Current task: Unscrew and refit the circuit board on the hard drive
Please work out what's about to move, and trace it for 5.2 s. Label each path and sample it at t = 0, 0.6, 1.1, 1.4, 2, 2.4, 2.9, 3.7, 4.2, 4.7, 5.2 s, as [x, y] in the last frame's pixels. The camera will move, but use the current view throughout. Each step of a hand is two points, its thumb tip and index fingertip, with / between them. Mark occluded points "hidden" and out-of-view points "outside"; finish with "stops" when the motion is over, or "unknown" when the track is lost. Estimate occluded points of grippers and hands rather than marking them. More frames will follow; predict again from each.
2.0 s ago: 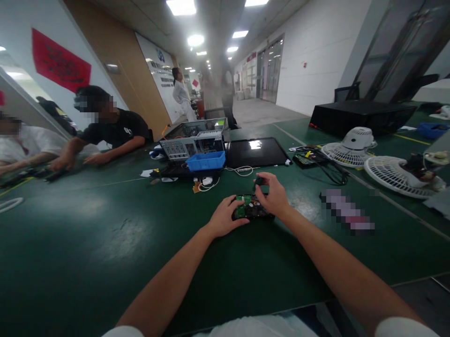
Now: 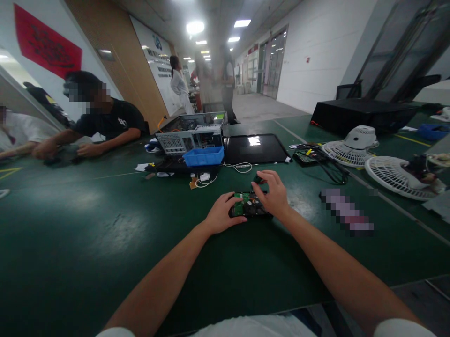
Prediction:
black hard drive: [251, 206] [253, 207] [251, 207] [251, 207] [251, 207] [251, 207] [251, 206] [252, 206] [250, 207] [246, 197] [240, 191]
green circuit board: [240, 203] [241, 204] [240, 204] [240, 204] [240, 204] [240, 204] [239, 204] [240, 204] [240, 204] [238, 193] [233, 182]
green and black screwdriver: [258, 182] [259, 182] [257, 181] [254, 182] [260, 181] [260, 181] [257, 181] [268, 174] hidden hidden hidden
left hand: [246, 220]/[243, 199] [245, 221]/[243, 199] [245, 220]/[243, 199] [245, 221]/[243, 199] [246, 221]/[243, 199] [246, 220]/[243, 199] [245, 220]/[242, 199] [246, 220]/[243, 199] [245, 220]/[243, 199] [235, 202]/[222, 184] [223, 187]/[244, 185]
right hand: [256, 184]/[257, 173] [256, 185]/[257, 174] [256, 185]/[258, 173] [254, 187]/[254, 173] [257, 183]/[260, 171] [257, 184]/[260, 172] [254, 185]/[257, 171] [263, 180]/[266, 164] [264, 223]/[251, 191] [251, 210]/[251, 184] [239, 201]/[249, 182]

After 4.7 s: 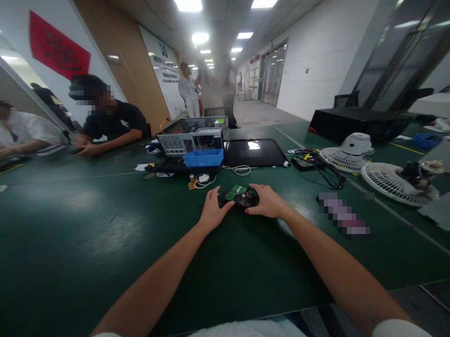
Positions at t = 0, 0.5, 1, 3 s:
black hard drive: [244, 198] [238, 191] [212, 199] [135, 198]
green circuit board: [236, 193] [231, 182] [206, 186] [147, 191]
green and black screwdriver: hidden hidden [245, 195] [253, 190]
left hand: [233, 202]/[220, 184] [221, 186]/[242, 185] [194, 187]/[214, 185] [142, 179]/[147, 183]
right hand: [248, 210]/[249, 184] [236, 201]/[247, 182] [235, 196]/[242, 190] [245, 192]/[247, 191]

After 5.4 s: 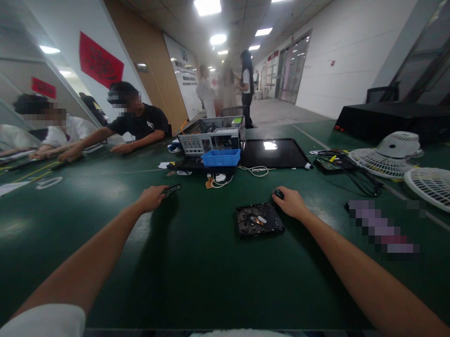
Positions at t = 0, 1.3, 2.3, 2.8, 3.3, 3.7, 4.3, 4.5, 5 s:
green circuit board: [171, 190] [160, 187] [141, 197] [157, 196] [173, 196] [190, 197] [204, 202] [203, 201] [238, 184]
left hand: [165, 195]/[169, 187] [159, 189]/[156, 185] [138, 195]/[135, 197] unknown
right hand: [274, 195]/[274, 194] [274, 196]/[273, 194] [273, 195]/[273, 194] [273, 195]/[274, 194] [274, 196]/[273, 194] [273, 195]/[274, 194] [274, 195]/[274, 194] [274, 195]/[275, 195] [275, 191]/[274, 185]

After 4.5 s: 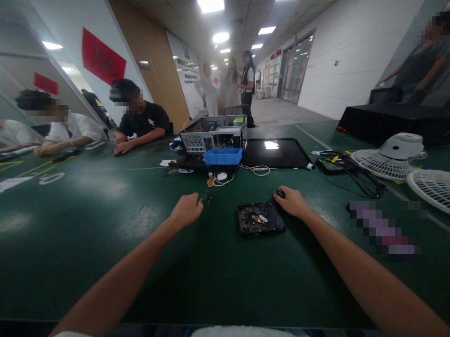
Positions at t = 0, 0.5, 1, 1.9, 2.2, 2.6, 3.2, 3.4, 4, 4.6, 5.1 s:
green circuit board: [205, 199] [240, 182] [269, 199] [275, 210] [275, 210] [275, 212] [275, 212] stops
left hand: [201, 201]/[199, 204] [238, 189]/[238, 186] [270, 217]/[263, 196] [268, 226]/[264, 198] [266, 225]/[264, 198] [266, 225]/[268, 202] [255, 204]/[253, 203] [218, 190]/[217, 191] [204, 203]/[207, 201] stops
right hand: [276, 194]/[276, 195] [277, 190]/[276, 184] [275, 193]/[275, 193] [280, 203]/[275, 193] [279, 205]/[276, 195] [275, 205]/[275, 196] [271, 206]/[274, 197] [272, 206]/[273, 197] [271, 206]/[273, 195] [272, 207]/[273, 198] [274, 198]/[278, 193]

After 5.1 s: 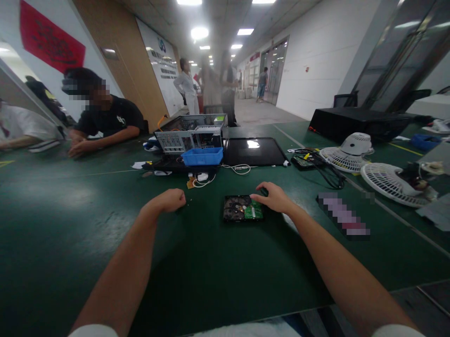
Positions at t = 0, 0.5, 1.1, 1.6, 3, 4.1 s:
green and black screwdriver: [264, 192] [253, 197] [252, 198] [252, 198] [265, 192] [262, 192]
left hand: [184, 202]/[183, 203] [233, 199]/[231, 200] [240, 197]/[239, 201] [240, 196]/[240, 201] [261, 229]/[267, 213] [260, 229]/[264, 212]
right hand: [254, 195]/[257, 190] [243, 200]/[241, 196] [242, 200]/[241, 199] [240, 199]/[240, 199] [258, 192]/[258, 193] [254, 195]/[255, 196]

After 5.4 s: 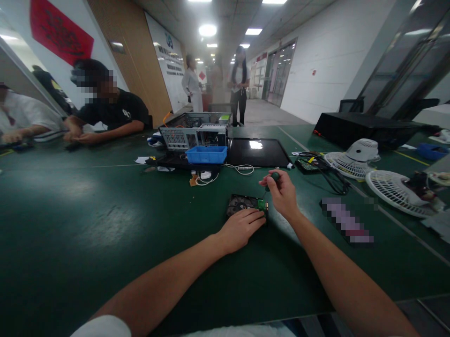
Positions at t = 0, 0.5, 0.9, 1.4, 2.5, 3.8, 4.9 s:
green and black screwdriver: [274, 178] [273, 179] [270, 181] [262, 188] [271, 182] [272, 180] [271, 187]
right hand: [269, 177]/[270, 173] [268, 178]/[269, 172] [265, 181]/[266, 174] [256, 189]/[255, 181] [266, 181]/[267, 174] [267, 179]/[267, 176] [274, 175]/[266, 183]

